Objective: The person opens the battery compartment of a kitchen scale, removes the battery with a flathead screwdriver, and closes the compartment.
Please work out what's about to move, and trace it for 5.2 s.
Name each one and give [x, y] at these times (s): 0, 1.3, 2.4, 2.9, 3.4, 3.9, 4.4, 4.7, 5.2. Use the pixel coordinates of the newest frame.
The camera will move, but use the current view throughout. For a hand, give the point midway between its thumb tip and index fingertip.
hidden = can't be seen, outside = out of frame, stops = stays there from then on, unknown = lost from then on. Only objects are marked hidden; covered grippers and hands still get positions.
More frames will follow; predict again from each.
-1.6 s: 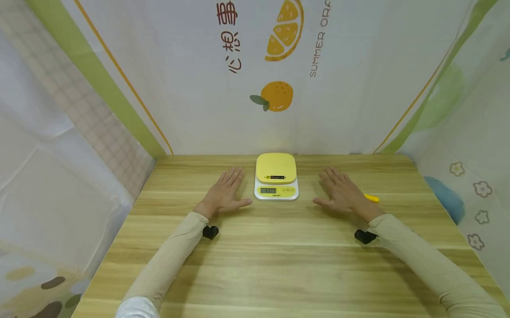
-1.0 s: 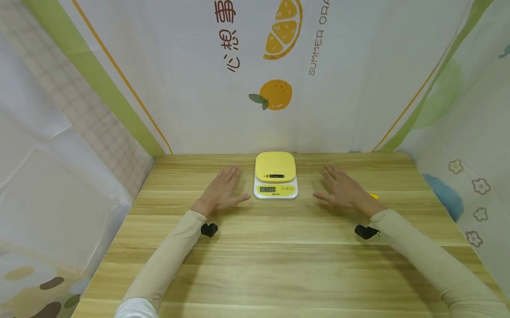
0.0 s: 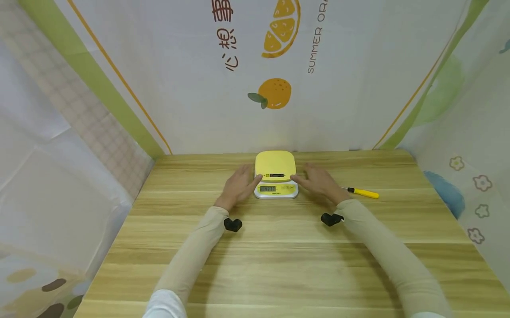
yellow and white kitchen scale: [276, 174] [275, 174] [276, 171] [278, 166] [279, 163] [278, 162] [279, 165] [279, 170] [279, 178]
left hand: [252, 171] [256, 180] [257, 175] [257, 169] [257, 166] [256, 168] [256, 172] [254, 178] [254, 179]
right hand: [294, 170] [288, 179] [289, 170] [292, 166] [294, 163] [294, 165] [295, 171] [297, 178] [297, 178]

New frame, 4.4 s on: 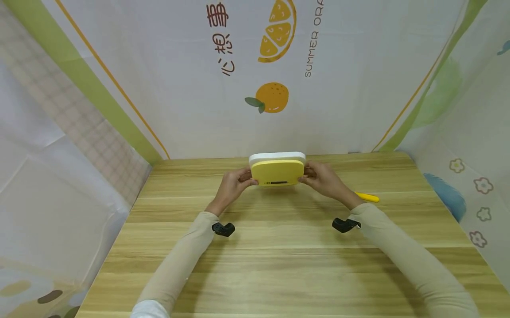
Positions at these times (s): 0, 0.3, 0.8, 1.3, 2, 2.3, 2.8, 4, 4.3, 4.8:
yellow and white kitchen scale: [277, 169] [278, 174] [278, 182] [279, 187] [278, 191] [277, 192] [277, 192] [277, 196] stops
small white battery cover: hidden hidden hidden [267, 186] [267, 190] [266, 192] [266, 192] [267, 200] stops
left hand: [254, 176] [252, 182] [252, 184] [252, 188] [252, 189] [252, 190] [253, 192] [250, 187] [250, 169] [255, 168]
right hand: [294, 175] [296, 182] [296, 182] [297, 186] [295, 187] [293, 187] [296, 188] [296, 193] [304, 203] [293, 224]

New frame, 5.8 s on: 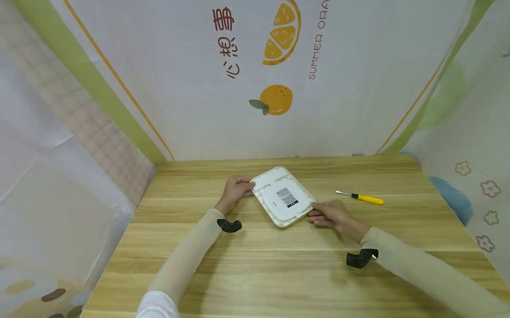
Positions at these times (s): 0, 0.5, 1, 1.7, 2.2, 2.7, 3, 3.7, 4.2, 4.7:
small white battery cover: [276, 203] [284, 201] [289, 198] stops
left hand: [250, 183] [250, 194] [252, 204] stops
right hand: [307, 206] [309, 191] [304, 180] [302, 170] [287, 189] [286, 198] [288, 203] stops

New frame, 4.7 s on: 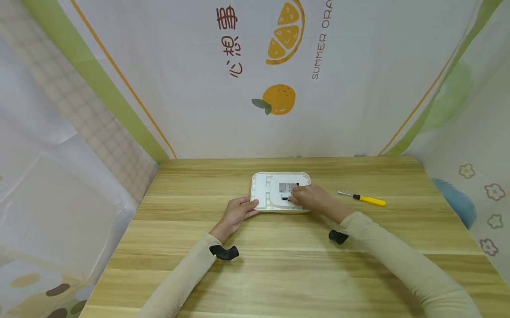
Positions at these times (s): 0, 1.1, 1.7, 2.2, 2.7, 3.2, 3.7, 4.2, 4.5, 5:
small white battery cover: [288, 195] [323, 163] [367, 171] [375, 178] stops
yellow-handled flathead screwdriver: [363, 199] [363, 199] [363, 199] [363, 199] [363, 199] [363, 199] [365, 199] [365, 198] [366, 193] [361, 181]
right hand: [292, 201] [325, 160] [368, 167] [375, 175] [382, 178] [367, 182] [362, 199] [365, 199] [364, 193] [360, 176]

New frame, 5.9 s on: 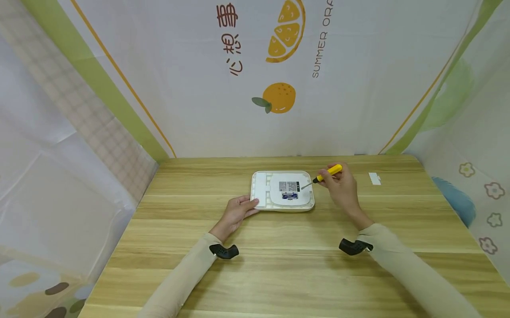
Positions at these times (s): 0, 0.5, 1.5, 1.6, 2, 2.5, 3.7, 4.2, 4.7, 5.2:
yellow-handled flathead screwdriver: [323, 177] [315, 181] [311, 182] [311, 182] [309, 182] [312, 183] [320, 188] stops
right hand: [321, 169] [313, 175] [309, 175] [309, 175] [305, 176] [309, 177] [322, 180] [324, 184] stops

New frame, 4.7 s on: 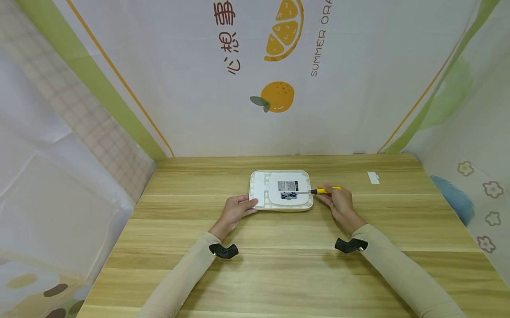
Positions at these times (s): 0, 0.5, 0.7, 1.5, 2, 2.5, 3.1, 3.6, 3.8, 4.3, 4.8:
right hand: [323, 185] [325, 183] [326, 177] [316, 178] [311, 180] [309, 181] [316, 181] [319, 182] [320, 182] stops

